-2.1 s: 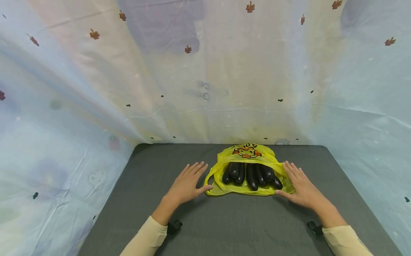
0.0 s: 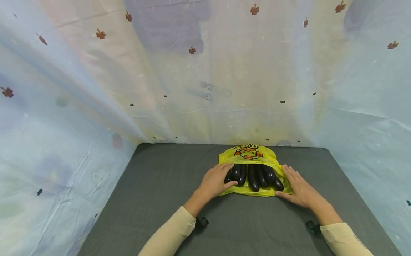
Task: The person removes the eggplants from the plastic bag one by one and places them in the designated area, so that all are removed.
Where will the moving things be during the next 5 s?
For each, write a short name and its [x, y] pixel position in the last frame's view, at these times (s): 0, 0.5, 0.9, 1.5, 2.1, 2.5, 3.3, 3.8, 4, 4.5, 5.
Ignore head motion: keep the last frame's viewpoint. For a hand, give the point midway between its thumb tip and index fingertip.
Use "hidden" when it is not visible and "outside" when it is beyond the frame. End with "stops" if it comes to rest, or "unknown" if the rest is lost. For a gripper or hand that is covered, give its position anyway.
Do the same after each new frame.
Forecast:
dark purple eggplant: [236, 172] [236, 172] [236, 171] [236, 171] [236, 172] [234, 171] [229, 173] [223, 173] [219, 175] [209, 173] [203, 169]
left hand: [233, 175] [235, 174] [235, 174] [235, 173] [235, 173] [233, 173] [223, 177] [214, 180] [210, 181] [199, 180] [193, 176]

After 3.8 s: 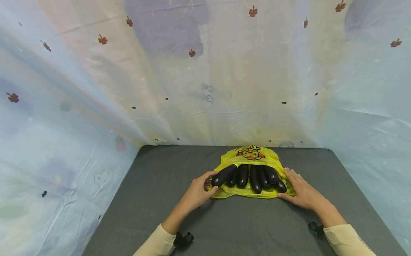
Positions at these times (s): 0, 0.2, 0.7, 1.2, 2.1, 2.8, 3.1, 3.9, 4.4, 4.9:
dark purple eggplant: [224, 175] [221, 176] [210, 174] [204, 170] [204, 167] [208, 168] stops
left hand: [216, 181] [211, 183] [200, 182] [195, 178] [197, 173] [201, 176] [203, 177] [205, 177] [203, 176] [210, 175]

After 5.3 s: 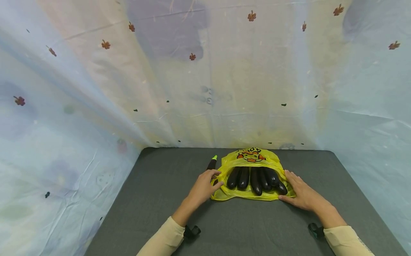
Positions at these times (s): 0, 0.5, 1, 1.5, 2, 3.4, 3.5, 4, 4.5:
left hand: [220, 179] [228, 179] [229, 179] [230, 181] [231, 182] [227, 182] [226, 182] [222, 183] [219, 185]

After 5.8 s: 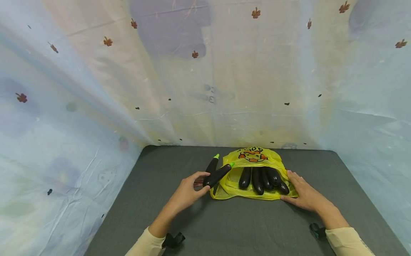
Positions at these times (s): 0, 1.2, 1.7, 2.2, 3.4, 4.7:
dark purple eggplant: [218, 176] [203, 164] [203, 164] [202, 165] [203, 167] [204, 168]
left hand: [207, 182] [196, 171] [196, 171] [196, 170] [197, 175] [202, 173]

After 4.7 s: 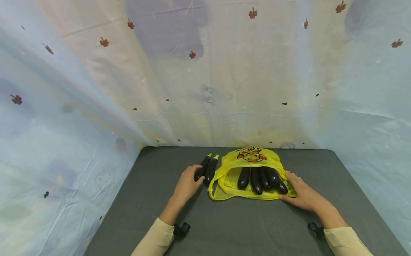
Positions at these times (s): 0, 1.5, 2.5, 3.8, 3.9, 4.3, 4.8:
left hand: [201, 173] [229, 184] [239, 184] [239, 182] [238, 182] [236, 182] [233, 185]

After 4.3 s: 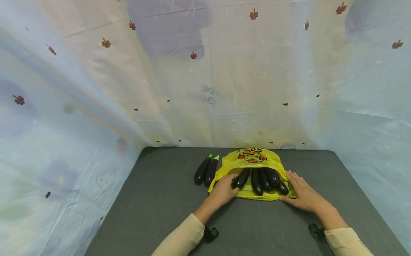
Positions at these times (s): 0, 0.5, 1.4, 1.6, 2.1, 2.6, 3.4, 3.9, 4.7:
dark purple eggplant: [242, 178] [240, 180] [235, 183] [233, 184] [230, 185] [226, 181] [206, 167] [198, 164] [193, 166]
left hand: [236, 183] [234, 186] [227, 190] [225, 190] [220, 191] [214, 188] [196, 176] [190, 172] [186, 172]

